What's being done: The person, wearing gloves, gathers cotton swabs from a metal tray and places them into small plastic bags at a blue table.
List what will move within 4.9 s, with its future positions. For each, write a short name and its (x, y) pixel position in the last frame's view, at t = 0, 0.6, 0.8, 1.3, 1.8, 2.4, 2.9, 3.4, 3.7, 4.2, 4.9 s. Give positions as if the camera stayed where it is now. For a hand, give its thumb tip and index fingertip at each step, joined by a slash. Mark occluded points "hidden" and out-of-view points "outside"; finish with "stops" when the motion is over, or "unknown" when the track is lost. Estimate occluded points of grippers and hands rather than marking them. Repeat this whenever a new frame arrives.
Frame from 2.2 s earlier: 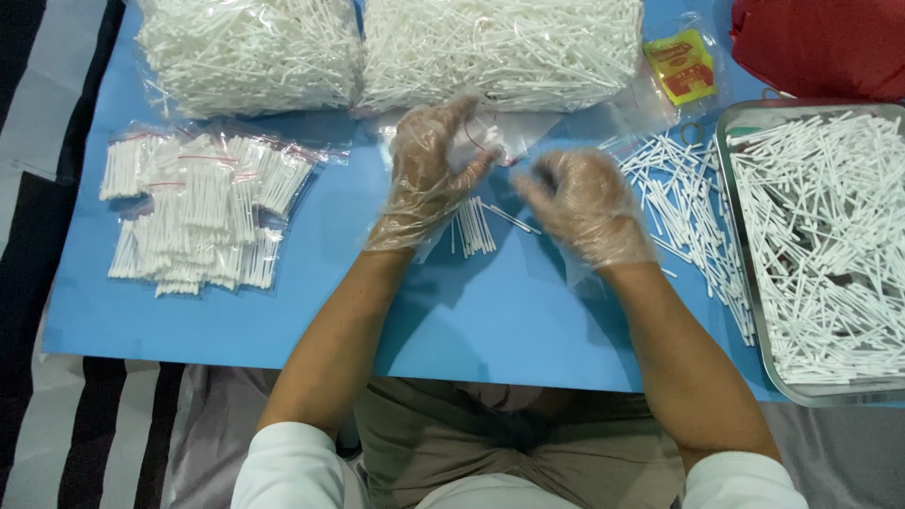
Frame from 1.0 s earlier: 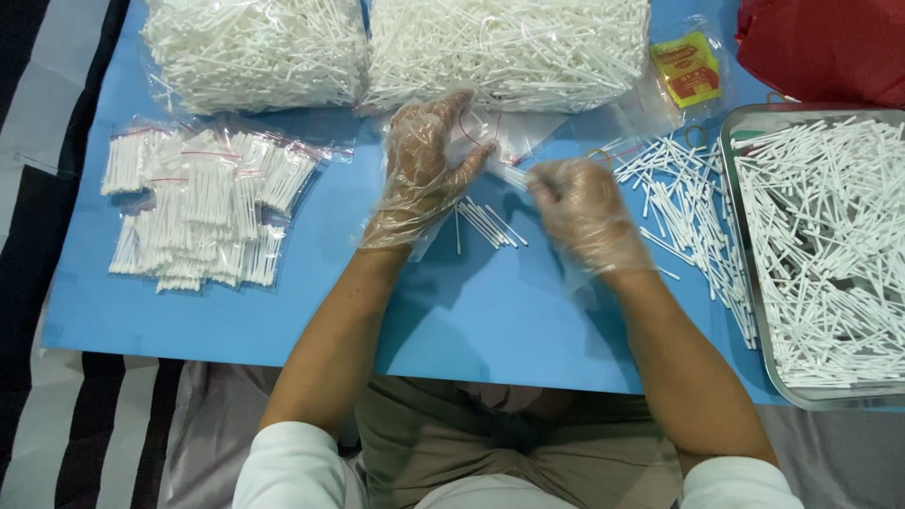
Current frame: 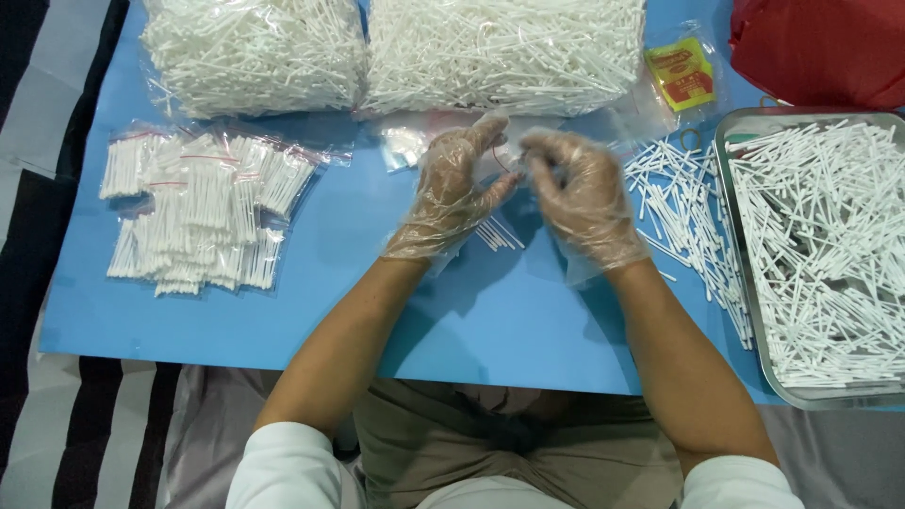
small clear zip bag of cotton swabs: (495, 158) (467, 127) (471, 132) (477, 138) (499, 150) (468, 129) (461, 131) (460, 131) (496, 146) (471, 130) (458, 129)
small bunch of white cotton swabs: (496, 233) (473, 214) (477, 207) (536, 135) (522, 149) hidden hidden hidden hidden hidden hidden
few white cotton swabs: hidden hidden hidden (486, 219) (486, 219) (486, 219) (468, 210) (540, 154) (523, 156) hidden hidden
pair of white cotton swabs: hidden hidden hidden hidden hidden hidden hidden (503, 209) (503, 209) (495, 207) (537, 149)
left hand: (517, 175)/(505, 120) (484, 138)/(455, 85) (486, 141)/(458, 92) (497, 147)/(467, 91) (516, 171)/(498, 111) (486, 140)/(458, 86) (479, 142)/(454, 87) (473, 140)/(451, 85) (510, 163)/(498, 110) (491, 142)/(462, 84) (478, 141)/(451, 84)
right hand: (533, 159)/(521, 146) (490, 237)/(494, 231) (503, 219)/(500, 223) (556, 160)/(549, 156) (537, 143)/(531, 127) (440, 251)/(498, 230) (489, 217)/(485, 215) (533, 158)/(534, 161) (526, 155)/(521, 148) (501, 231)/(509, 203) (536, 162)/(540, 175)

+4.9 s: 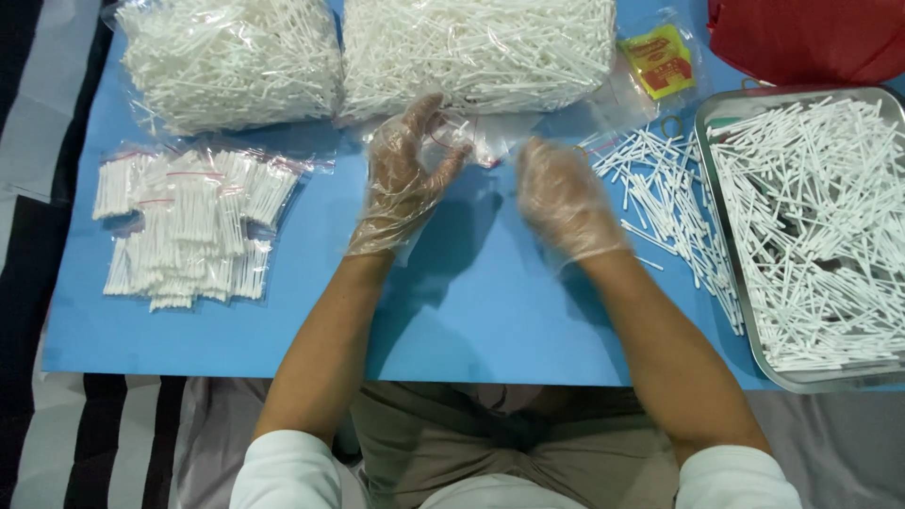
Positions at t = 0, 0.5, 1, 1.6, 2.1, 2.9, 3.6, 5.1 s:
small clear zip bag of cotton swabs: (447, 136) (493, 158) (489, 182) (492, 170) (494, 157) (491, 152) (490, 154) (494, 190)
left hand: (467, 146)/(437, 92) (516, 173)/(497, 117) (501, 157)/(497, 117) (505, 156)/(510, 134) (505, 161)/(493, 151) (505, 154)/(496, 169) (508, 160)/(505, 165) (503, 189)/(484, 199)
right hand: (526, 165)/(531, 178) (515, 147)/(515, 145) (510, 154)/(498, 136) (513, 141)/(531, 119) (497, 165)/(514, 164) (500, 154)/(508, 159) (488, 178)/(495, 173) (500, 183)/(493, 149)

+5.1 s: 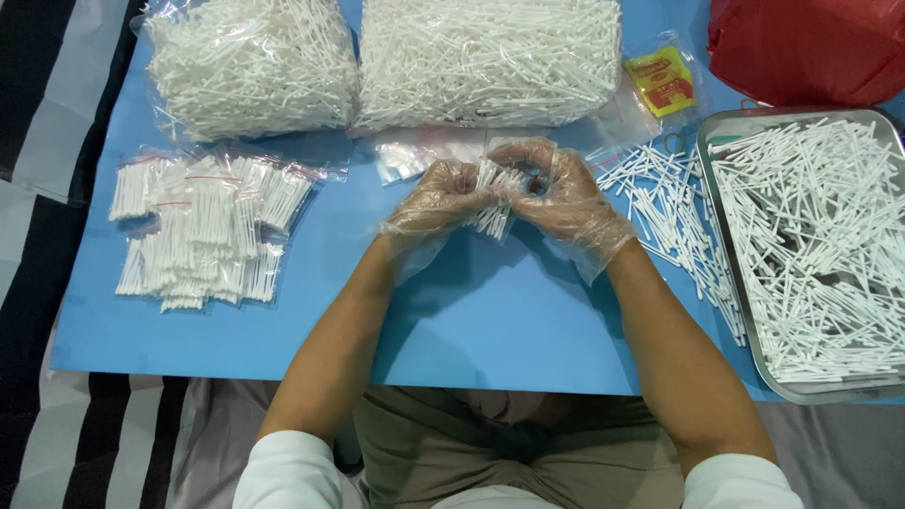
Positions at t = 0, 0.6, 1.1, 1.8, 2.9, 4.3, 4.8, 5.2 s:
small clear zip bag of cotton swabs: (493, 198) (489, 190) (491, 188) (496, 163) (246, 215) stops
small bunch of white cotton swabs: hidden hidden hidden hidden hidden (691, 254) (677, 217) (705, 226)
left hand: (504, 198)/(485, 208) (495, 183)/(488, 188) (494, 179)/(485, 192) (488, 170)/(487, 163) (220, 248)/(219, 223) (605, 266)/(601, 256) (604, 262)/(606, 246) (603, 256)/(605, 237)
right hand: (500, 192)/(494, 159) (521, 173)/(507, 153) (520, 163)/(520, 163) (501, 167)/(511, 172) (356, 266)/(356, 258) (679, 251)/(707, 281) (687, 234)/(703, 233) (703, 225)/(715, 231)

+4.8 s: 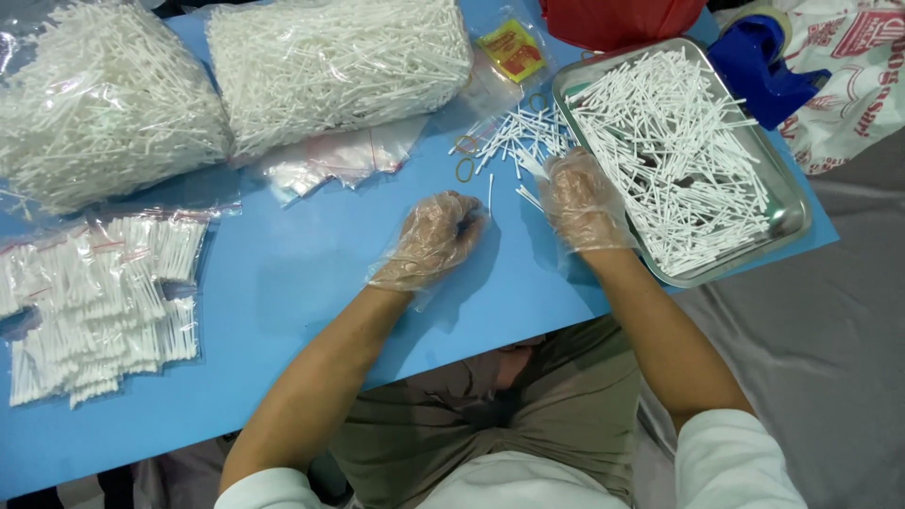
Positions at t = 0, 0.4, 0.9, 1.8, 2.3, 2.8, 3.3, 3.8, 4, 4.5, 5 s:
small bunch of white cotton swabs: (534, 167) (555, 168) (381, 137) (376, 146) (388, 183) (381, 162) stops
left hand: (479, 223)/(478, 208) (475, 218)/(475, 201) (391, 150)/(403, 164) (387, 155)/(399, 164) (398, 178)/(405, 190) (388, 160)/(391, 163) (379, 162)/(380, 159) (390, 160)/(390, 162) stops
right hand: (546, 179)/(559, 174) (553, 167)/(566, 170) (409, 156)/(408, 163) (397, 185)/(412, 192) (414, 164)/(389, 150) (396, 179)/(405, 197) (396, 165)/(403, 189) (397, 166)/(404, 193) (401, 165)/(403, 191) (391, 173)/(404, 199) (389, 170)/(404, 201)

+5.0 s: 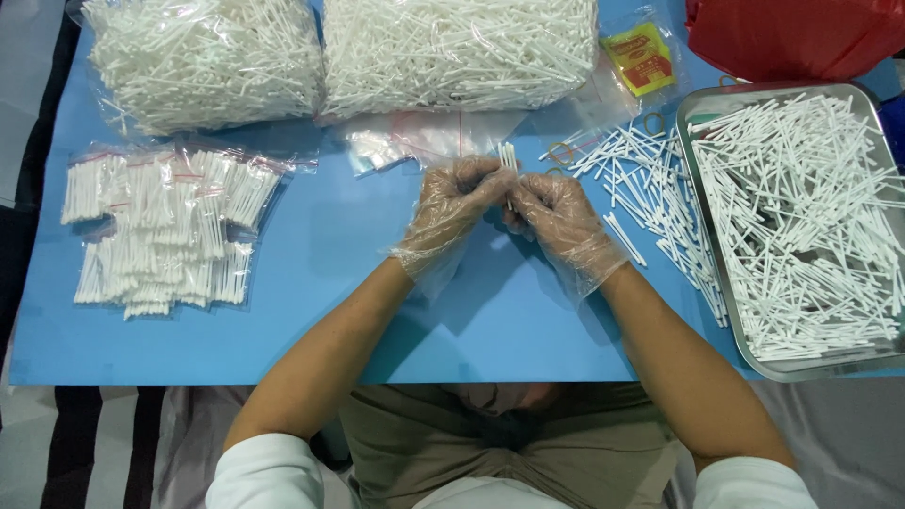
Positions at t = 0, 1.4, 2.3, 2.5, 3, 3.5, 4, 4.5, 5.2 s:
small bunch of white cotton swabs: (508, 170) (467, 214) (474, 211) stops
small bunch of white cotton swabs: hidden hidden hidden hidden hidden (627, 222) (556, 202) (534, 190) (532, 157)
left hand: (516, 177)/(514, 173) (454, 199)/(454, 211) (468, 249)/(454, 217) (466, 250)/(452, 215) (506, 222)/(491, 202) (550, 258)/(545, 244) (533, 206)/(535, 169) (517, 186)/(522, 182) (501, 174)/(506, 179)
right hand: (510, 178)/(515, 214) (478, 226)/(478, 208) (497, 214)/(467, 178) (502, 211)/(474, 176) (608, 220)/(630, 222) (607, 250)/(619, 247) (548, 205)/(557, 199) (547, 204)/(552, 206) (555, 165)/(564, 171)

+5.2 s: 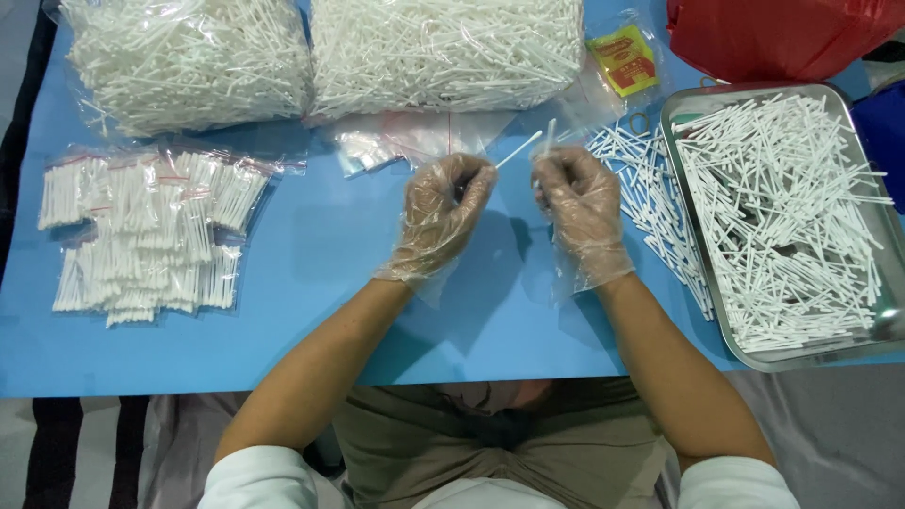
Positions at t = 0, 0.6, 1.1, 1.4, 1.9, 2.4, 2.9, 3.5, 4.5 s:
small bunch of white cotton swabs: (515, 153) (505, 164) (497, 158) (504, 162) (509, 167) (444, 119) (510, 160) (531, 185) (522, 167)
few white cotton swabs: hidden hidden (586, 230) (582, 210) (580, 204) (580, 194) (539, 193) (541, 181) (526, 167)
left hand: (485, 170)/(490, 175) (509, 189)/(507, 187) (500, 181)/(501, 185) (503, 182)/(506, 184) (504, 187)/(507, 188) (449, 131)/(456, 148) (506, 191)/(508, 192) (523, 209)/(531, 212) (513, 191)/(515, 205)
right hand: (538, 160)/(547, 166) (505, 178)/(513, 182) (584, 192)/(603, 197) (582, 219)/(589, 222) (588, 204)/(593, 207) (587, 213)/(598, 208) (539, 177)/(539, 194) (541, 170)/(530, 183) (581, 201)/(579, 194)

